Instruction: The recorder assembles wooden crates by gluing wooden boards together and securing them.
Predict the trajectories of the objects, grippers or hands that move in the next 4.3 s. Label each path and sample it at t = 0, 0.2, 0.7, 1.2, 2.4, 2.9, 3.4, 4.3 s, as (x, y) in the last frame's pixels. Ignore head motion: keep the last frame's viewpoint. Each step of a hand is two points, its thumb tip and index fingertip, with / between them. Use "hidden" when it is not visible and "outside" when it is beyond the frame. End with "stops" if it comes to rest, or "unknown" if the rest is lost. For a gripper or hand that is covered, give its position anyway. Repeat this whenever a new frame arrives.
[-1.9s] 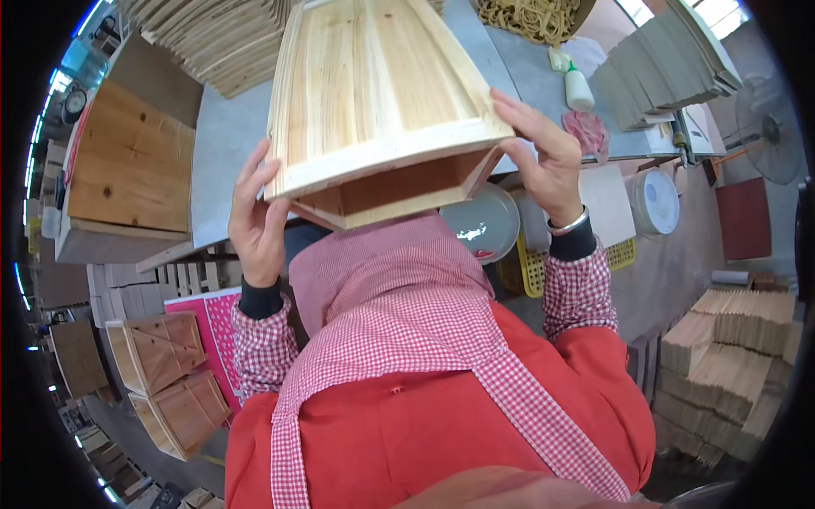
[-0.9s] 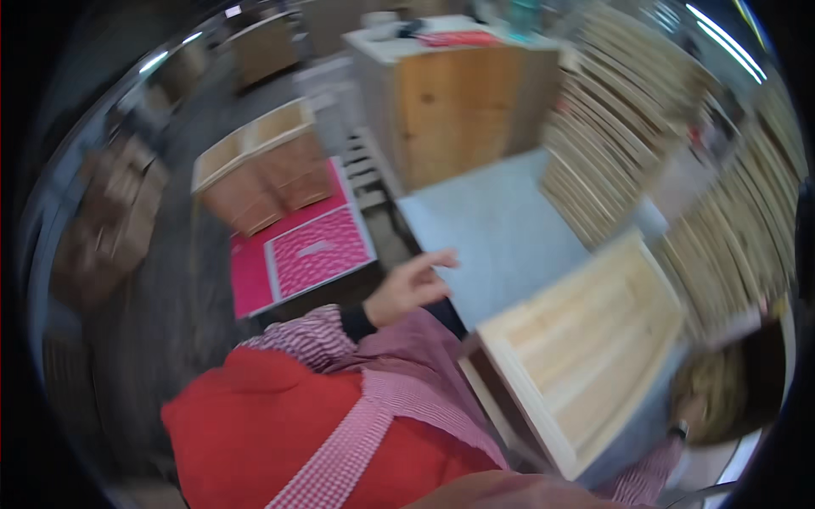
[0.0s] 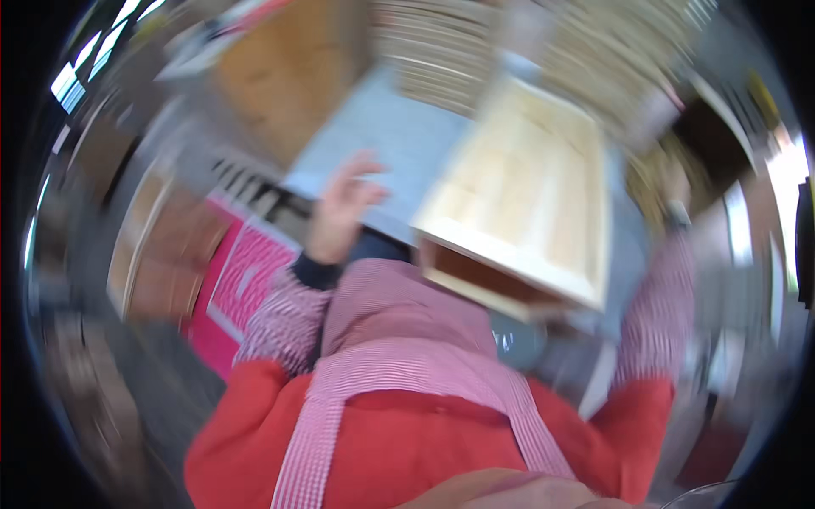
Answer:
large tan rubber band: hidden (624, 139) (627, 142) (628, 58) (499, 236) (483, 233) (502, 221) (477, 224)
left hand: (375, 194)/(372, 161) (333, 188)/(330, 162) (317, 173)/(316, 154) (625, 116)/(614, 84) (471, 265)/(465, 242) (359, 269)/(349, 256) (386, 258)/(399, 243) (554, 275)/(586, 267)
right hand: (667, 163)/(665, 164) (636, 116)/(638, 123) (646, 120)/(641, 125) (691, 30)/(674, 42) (523, 274)/(524, 241) (600, 308)/(600, 313) (548, 297)/(551, 296) (575, 252)/(581, 248)

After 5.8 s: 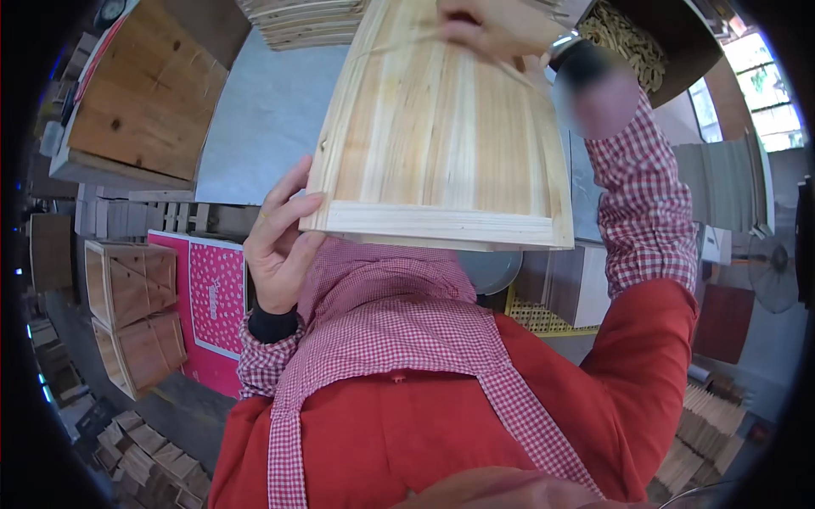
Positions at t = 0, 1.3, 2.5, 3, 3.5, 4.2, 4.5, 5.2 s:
hexagonal wooden crate: (446, 134) (420, 231) (420, 231) (420, 231) (429, 219) (455, 222) (447, 238) (444, 198)
large tan rubber band: (439, 38) (397, 193) (397, 193) hidden hidden hidden hidden hidden
large tan rubber band: hidden (395, 322) (416, 225) (424, 216) (434, 179) (512, 213) (511, 212) (434, 173)
left hand: (325, 235)/(316, 192) (423, 356)/(414, 258) (306, 278)/(292, 271) (316, 264)/(315, 254) (326, 243)/(335, 226) (480, 217)/(507, 190) (491, 219)/(502, 190) (452, 240)/(465, 210)
right hand: (455, 29)/(466, 22) (451, 322)/(442, 325) (579, 287)/(578, 291) (516, 273)/(521, 280) (510, 245)/(514, 244) (543, 235)/(563, 208) (537, 242)/(556, 208) (488, 245)/(506, 217)

